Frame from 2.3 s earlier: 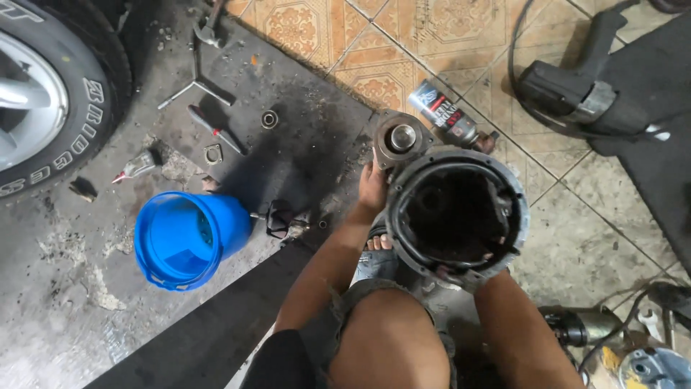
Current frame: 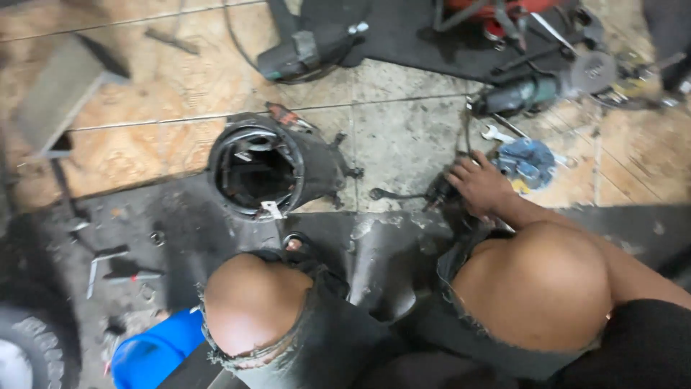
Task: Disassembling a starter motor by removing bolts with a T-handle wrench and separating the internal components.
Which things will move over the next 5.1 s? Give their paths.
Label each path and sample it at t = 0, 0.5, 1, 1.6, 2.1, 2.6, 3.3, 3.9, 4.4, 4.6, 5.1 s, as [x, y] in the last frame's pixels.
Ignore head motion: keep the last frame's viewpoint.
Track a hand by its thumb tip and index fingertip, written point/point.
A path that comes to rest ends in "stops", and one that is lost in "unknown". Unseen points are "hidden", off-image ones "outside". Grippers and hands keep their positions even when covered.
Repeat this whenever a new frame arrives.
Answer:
black starter solenoid with copper terminals: [443, 189] [432, 179] [446, 115] [429, 149] [424, 143] [412, 144] [418, 143] [420, 144] [438, 168] [448, 191] [451, 209]
right hand: [472, 201]/[455, 177] [450, 178]/[435, 160] [428, 145]/[453, 82] [381, 192]/[443, 108] [410, 230]/[424, 89] [370, 189]/[412, 98] [373, 193]/[407, 110] [380, 195]/[411, 114] [399, 203]/[442, 129] [419, 231]/[462, 146] [439, 265]/[463, 160]

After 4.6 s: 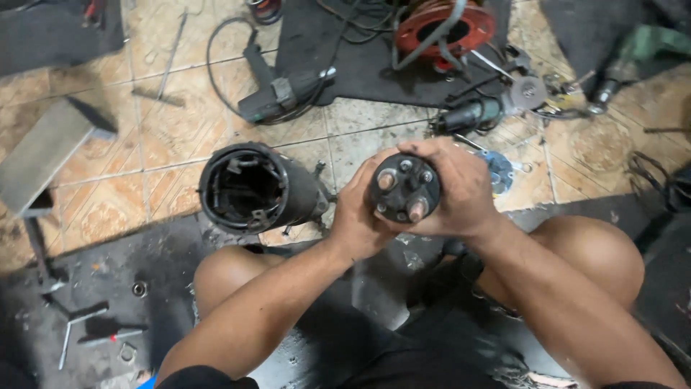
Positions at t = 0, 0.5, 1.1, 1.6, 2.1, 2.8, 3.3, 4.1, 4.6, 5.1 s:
black starter solenoid with copper terminals: [405, 189] [411, 204] [410, 210] [413, 211] [413, 210] [410, 211] [409, 212] [377, 222] [354, 224] [387, 226]
left hand: [422, 211]/[403, 153] [421, 223]/[402, 154] [413, 222]/[399, 160] [398, 218]/[396, 156] [396, 222]/[397, 156] [397, 217]/[395, 157] [399, 216]/[396, 156] [389, 260]/[367, 217] [373, 267]/[342, 231] [395, 269]/[379, 225]
right hand: [385, 226]/[406, 149] [406, 249]/[408, 159] [402, 246]/[407, 165] [404, 230]/[408, 165] [400, 223]/[407, 164] [400, 235]/[406, 165] [400, 236]/[406, 166] [352, 272]/[362, 191] [332, 271]/[347, 206] [368, 274]/[384, 205]

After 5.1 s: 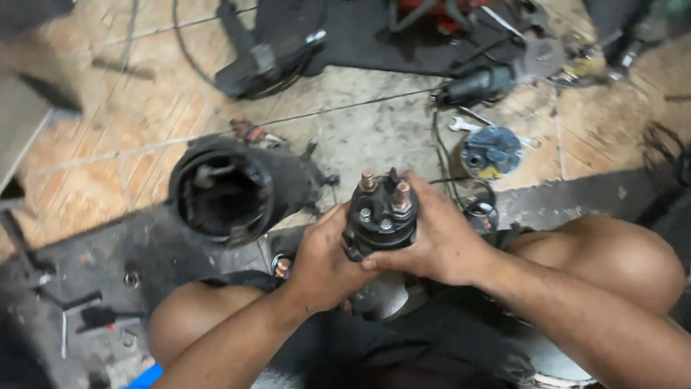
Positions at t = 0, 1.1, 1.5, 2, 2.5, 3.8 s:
black starter solenoid with copper terminals: [382, 214] [629, 144] [586, 132] [562, 107] [515, 149] [377, 171]
large chrome Y-shaped socket wrench: [475, 117] hidden hidden hidden [292, 174] [170, 188]
left hand: [390, 261]/[374, 213] [470, 125]/[460, 129] [460, 129]/[452, 134] [503, 91]/[492, 102] [317, 124]/[279, 61] [202, 163]/[42, 121]
right hand: [360, 266]/[380, 190] [575, 177]/[664, 105] [533, 156]/[616, 87] [518, 130]/[588, 59] [467, 175]/[537, 102] [368, 199]/[371, 140]

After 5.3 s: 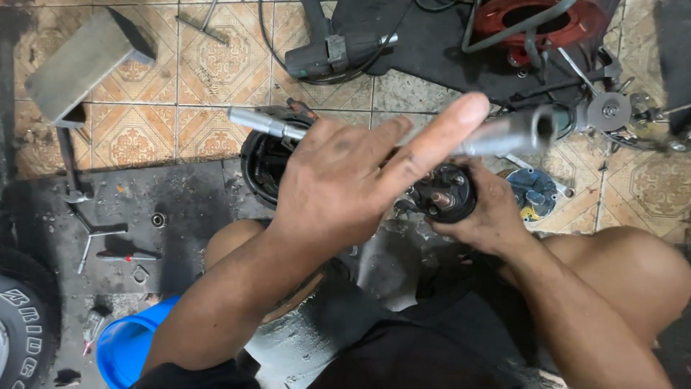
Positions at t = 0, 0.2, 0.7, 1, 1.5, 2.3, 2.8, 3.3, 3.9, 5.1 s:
black starter solenoid with copper terminals: [445, 192] [446, 190] [438, 194] [439, 195] [453, 170] [466, 162] [472, 163] [480, 164] [482, 163] [471, 175]
large chrome Y-shaped socket wrench: [378, 146] [314, 124] [364, 199] [375, 212] [440, 93] [434, 97] [464, 102] [466, 82] [471, 78] [444, 130]
left hand: [421, 131]/[460, 109] [346, 103]/[320, 46] [373, 151]/[395, 79] [402, 168]/[434, 91] [432, 108]/[463, 121] [446, 121]/[482, 102] [500, 130]/[483, 123] [492, 121]/[482, 108] [500, 112]/[492, 93] [490, 85]/[473, 144]
right hand: [436, 224]/[448, 171] [437, 220]/[455, 163] [422, 225]/[441, 165] [420, 230]/[437, 168] [418, 200]/[463, 146] [433, 188]/[482, 140] [440, 182]/[486, 138] [445, 193]/[500, 145] [449, 185]/[503, 145] [443, 198]/[490, 153]

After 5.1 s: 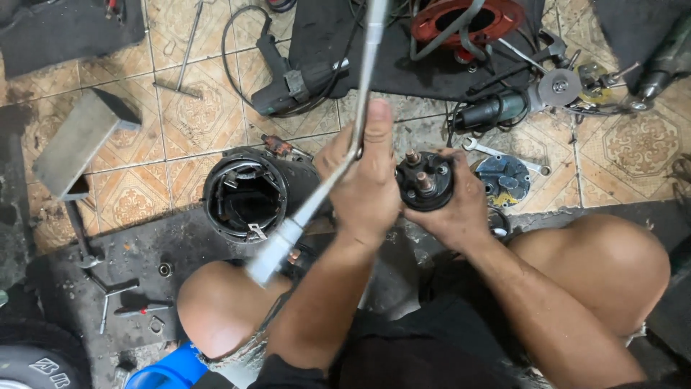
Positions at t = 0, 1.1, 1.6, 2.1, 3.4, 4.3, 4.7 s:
black starter solenoid with copper terminals: [424, 180] [426, 193] [439, 175] [449, 171] [471, 193] [459, 182] [457, 196]
large chrome Y-shaped socket wrench: [355, 153] [386, 145] [354, 152] [413, 143] [452, 186] [442, 146] [456, 176]
left hand: [378, 109]/[389, 159] [398, 132]/[445, 145] [383, 146]/[358, 129] [424, 126]/[436, 91] [509, 171]/[477, 201] [407, 159]/[455, 134] [375, 117]/[479, 167]
right hand: [404, 207]/[436, 156] [405, 222]/[429, 163] [427, 197]/[451, 148] [423, 199]/[464, 146] [424, 205]/[463, 166] [428, 203]/[474, 153] [427, 210]/[466, 159]

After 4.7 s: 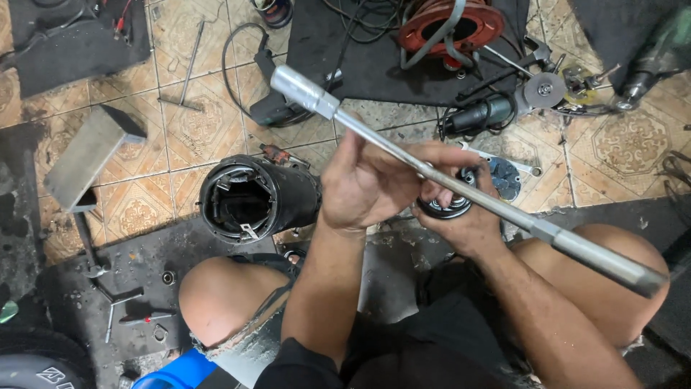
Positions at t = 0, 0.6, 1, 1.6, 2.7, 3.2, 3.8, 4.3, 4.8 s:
black starter solenoid with copper terminals: [447, 197] [444, 191] [442, 188] [445, 178] [470, 180] [452, 190] [446, 190] [440, 192] [450, 186]
large chrome Y-shaped socket wrench: [426, 171] [455, 158] [461, 121] [427, 108] [380, 177] [383, 212] stops
left hand: [355, 119]/[451, 163] [501, 161]/[476, 179] [410, 143]/[475, 132] [429, 126]/[446, 115] [387, 188]/[387, 186] [395, 219]/[395, 217] [332, 238]/[324, 233] [333, 238]/[327, 242] [373, 190]/[371, 187]
right hand: [419, 211]/[454, 160] [426, 199]/[455, 163] [406, 211]/[455, 158] [414, 201]/[459, 157] [440, 202]/[478, 165] [422, 213]/[456, 171] [413, 213]/[452, 169] [407, 217]/[449, 165] [410, 218]/[445, 179]

